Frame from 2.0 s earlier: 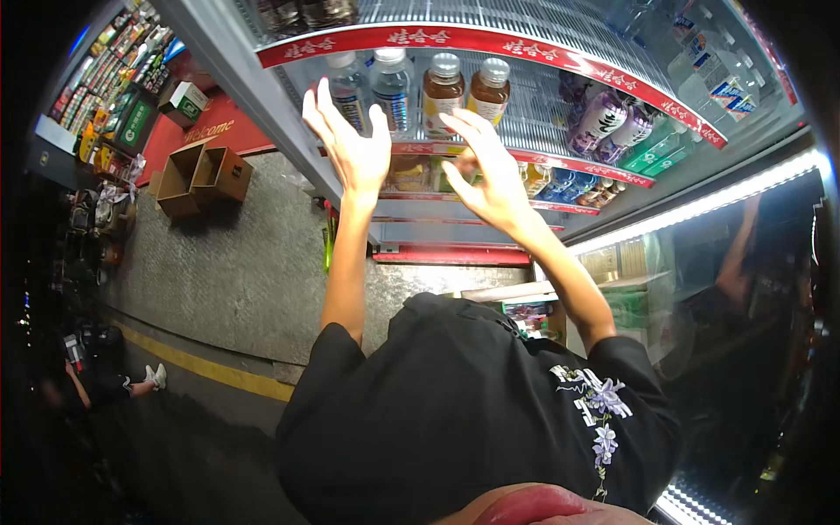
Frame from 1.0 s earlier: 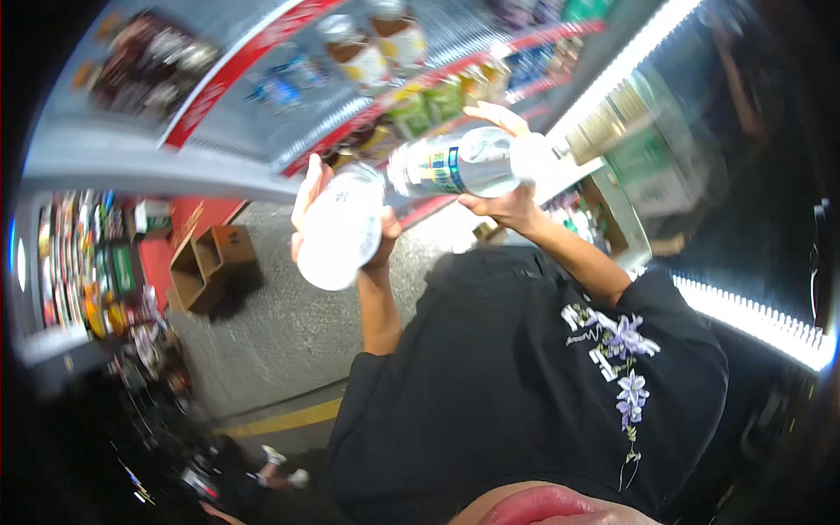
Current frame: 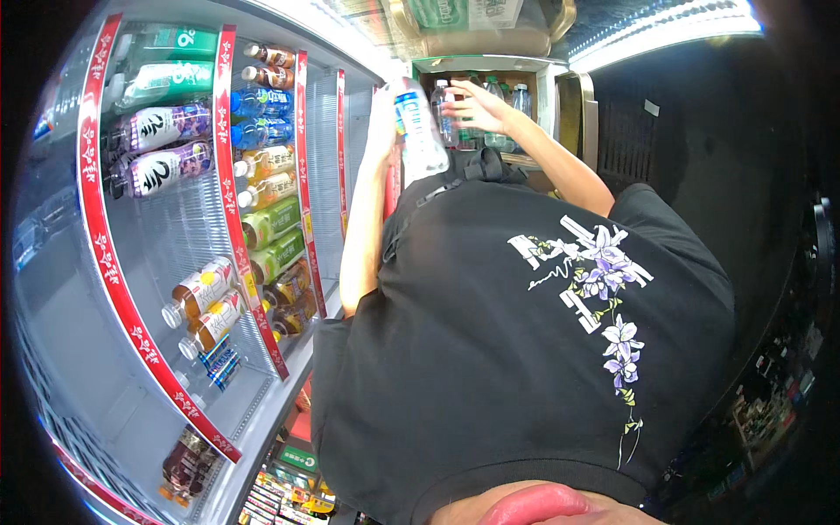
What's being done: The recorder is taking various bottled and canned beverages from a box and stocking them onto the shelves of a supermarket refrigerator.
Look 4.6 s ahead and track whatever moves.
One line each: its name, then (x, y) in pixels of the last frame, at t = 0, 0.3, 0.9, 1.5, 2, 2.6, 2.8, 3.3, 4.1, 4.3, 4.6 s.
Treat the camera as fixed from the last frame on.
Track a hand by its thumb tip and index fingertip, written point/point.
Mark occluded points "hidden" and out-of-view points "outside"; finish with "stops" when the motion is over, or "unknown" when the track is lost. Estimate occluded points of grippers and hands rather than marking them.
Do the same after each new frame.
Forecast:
clear glucose drink bottle with blue label: (415, 129) (477, 111) hidden hidden hidden hidden hidden (471, 118) stops
clear glucose drink bottle with blue label: (220, 373) (220, 373) (220, 373) (223, 364) (242, 378) (351, 299) (372, 240) (415, 168) (513, 125) stops
clear glucose drink bottle with blue label: (214, 354) (214, 354) (214, 354) (218, 360) (217, 372) (350, 235) (437, 128) (521, 121) (531, 114) hidden hidden
left hand: (396, 85)/(405, 89) (423, 101)/(429, 93) (269, 308)/(262, 314) (196, 356)/(194, 380) (232, 368)/(229, 397) (293, 350)/(296, 315) (299, 242)/(327, 219) (370, 106)/(398, 109) (372, 158)/(385, 153) (380, 155)/(391, 149) (382, 168)/(389, 162)
right hand: (458, 85)/(449, 94) (456, 99)/(457, 101) (347, 166)/(328, 162) (216, 347)/(194, 354) (219, 362)/(196, 377) (310, 223)/(306, 219) (399, 101)/(398, 121) (496, 103)/(503, 102) (486, 111)/(490, 102) (476, 110)/(482, 101) (456, 112)/(470, 105)

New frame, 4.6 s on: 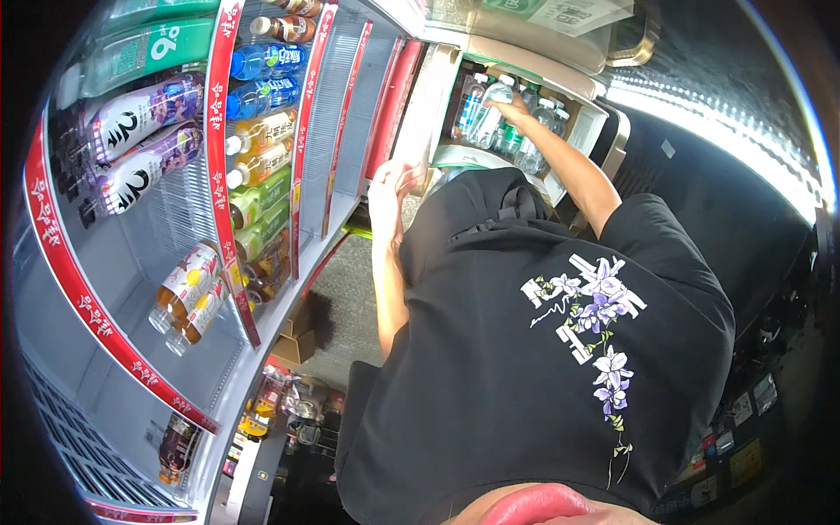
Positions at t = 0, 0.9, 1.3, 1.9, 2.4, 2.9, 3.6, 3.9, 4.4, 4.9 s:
clear glucose drink bottle with blue label: (492, 112) (519, 116) (478, 196) (399, 231) (283, 339) (170, 483) (130, 420) (124, 405) (139, 430) (142, 432)
clear glucose drink bottle with blue label: (535, 139) hidden hidden (537, 129) (534, 147) (148, 492) (93, 373) (94, 376) (105, 392) (120, 410)
left hand: (391, 168)/(400, 159) (355, 225)/(359, 213) (440, 229)/(418, 191) (422, 228)/(394, 202) (296, 322)/(261, 319) (159, 437)/(160, 482) (124, 417)/(111, 427) (125, 393)/(114, 400) (141, 408)/(137, 427) (262, 355)/(247, 367)
right hand: (481, 101)/(497, 94) (492, 113)/(536, 91) (459, 210)/(503, 172) (520, 131)/(563, 122) (540, 149)/(505, 121) (173, 430)/(119, 455) (114, 372)/(62, 351) (112, 366)/(81, 353) (139, 381)/(86, 349) (269, 268)/(246, 260)

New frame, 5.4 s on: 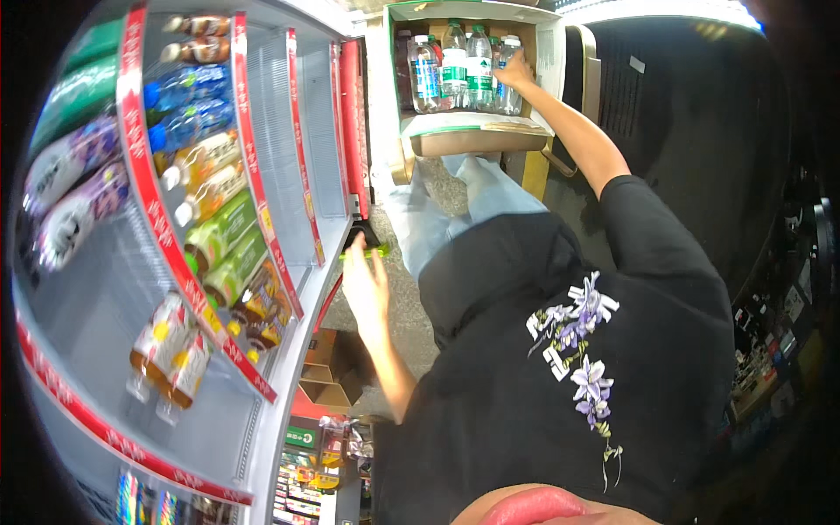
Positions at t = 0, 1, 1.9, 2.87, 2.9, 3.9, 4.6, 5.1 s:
clear glucose drink bottle with blue label: (425, 75) (415, 70) (337, 227) outside outside (156, 516) (166, 518) (166, 518)
clear glucose drink bottle with blue label: (508, 76) (506, 68) (506, 90) hidden hidden (123, 493) (130, 505) (130, 505)
left hand: (379, 249)/(366, 234) (434, 79)/(425, 48) (348, 221)/(273, 218) outside outside (139, 517)/outside (374, 270)/(369, 266) (450, 85)/(434, 73)
right hand: (491, 69)/(521, 51) (490, 65)/(519, 53) (496, 81)/(503, 58) unknown

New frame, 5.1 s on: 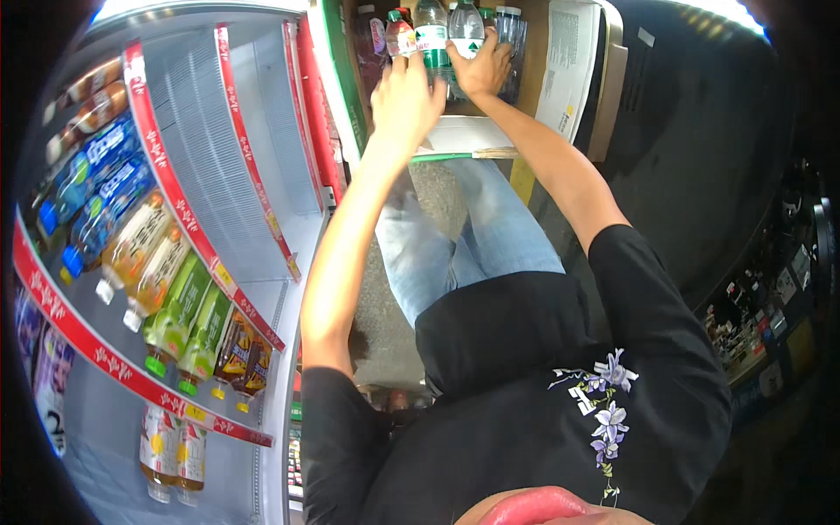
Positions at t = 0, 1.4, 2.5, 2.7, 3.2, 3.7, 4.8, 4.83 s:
green-capped water bottle: (432, 39) (168, 506) hidden hidden hidden hidden hidden hidden
left hand: (439, 82)/(418, 64) outside/(174, 470) unknown

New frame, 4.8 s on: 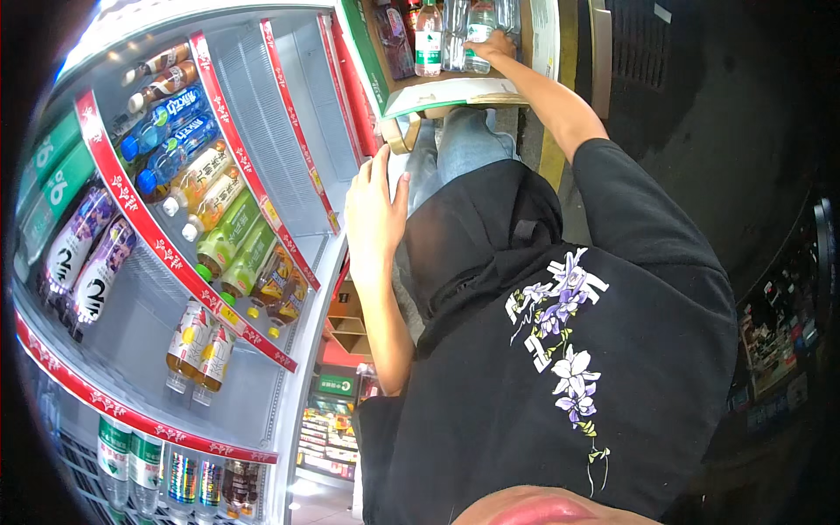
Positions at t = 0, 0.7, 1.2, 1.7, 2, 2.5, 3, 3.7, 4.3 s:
green-capped water bottle: (480, 34) (370, 150) (356, 238) (216, 473) (159, 489) (133, 475) (121, 455) (137, 459) (137, 459)
green-capped water bottle: (428, 38) (443, 35) (443, 29) (147, 346) (103, 482) (98, 458) (90, 438) (103, 437) (103, 437)
left hand: (407, 174)/(385, 146) (397, 151)/(386, 140) (376, 242)/(362, 234) (198, 453)/(192, 462) (148, 477)/(153, 483) (121, 457)/(134, 469) (109, 426)/(129, 448) (188, 406)/(184, 442) (400, 147)/(400, 130)
right hand: (467, 46)/(498, 40) (430, 41)/(455, 35) (437, 45)/(459, 30) (196, 329)/(118, 307) unknown

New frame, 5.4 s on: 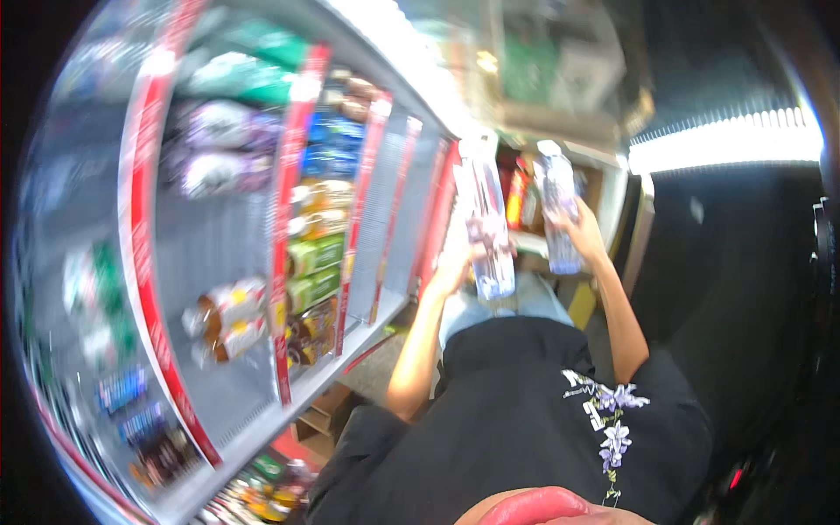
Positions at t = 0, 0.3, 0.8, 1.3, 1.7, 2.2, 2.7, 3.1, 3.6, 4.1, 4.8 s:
clear Ganten water bottle with white cap: (487, 220) (292, 254) (51, 195) (68, 164) (58, 181) hidden hidden hidden hidden hidden hidden
clear Ganten water bottle with white cap: (559, 207) (462, 162) (71, 113) (73, 113) (68, 123) hidden hidden hidden hidden hidden hidden
clear Ganten water bottle with white cap: (577, 212) (577, 212) (577, 212) (577, 212) (577, 212) (577, 212) (572, 210) (528, 219) (486, 259) (441, 277) hidden
left hand: (489, 240)/(497, 221) (357, 261)/(301, 240) (78, 142)/(60, 194) (107, 115)/(84, 184) (111, 131)/(79, 196) (438, 321)/(424, 303) (510, 254)/(510, 230) (544, 222)/(529, 204) (488, 287)/(488, 262) (462, 293)/(455, 251) (51, 222)/(39, 277)
right hand: (552, 218)/(556, 199) (467, 178)/(474, 107) (101, 118)/(93, 71) (108, 113)/(92, 62) (115, 103)/(121, 67) (551, 218)/(554, 207) (556, 214)/(575, 215) (570, 205)/(559, 207) (566, 218)/(587, 215) (568, 218)/(562, 203) unknown

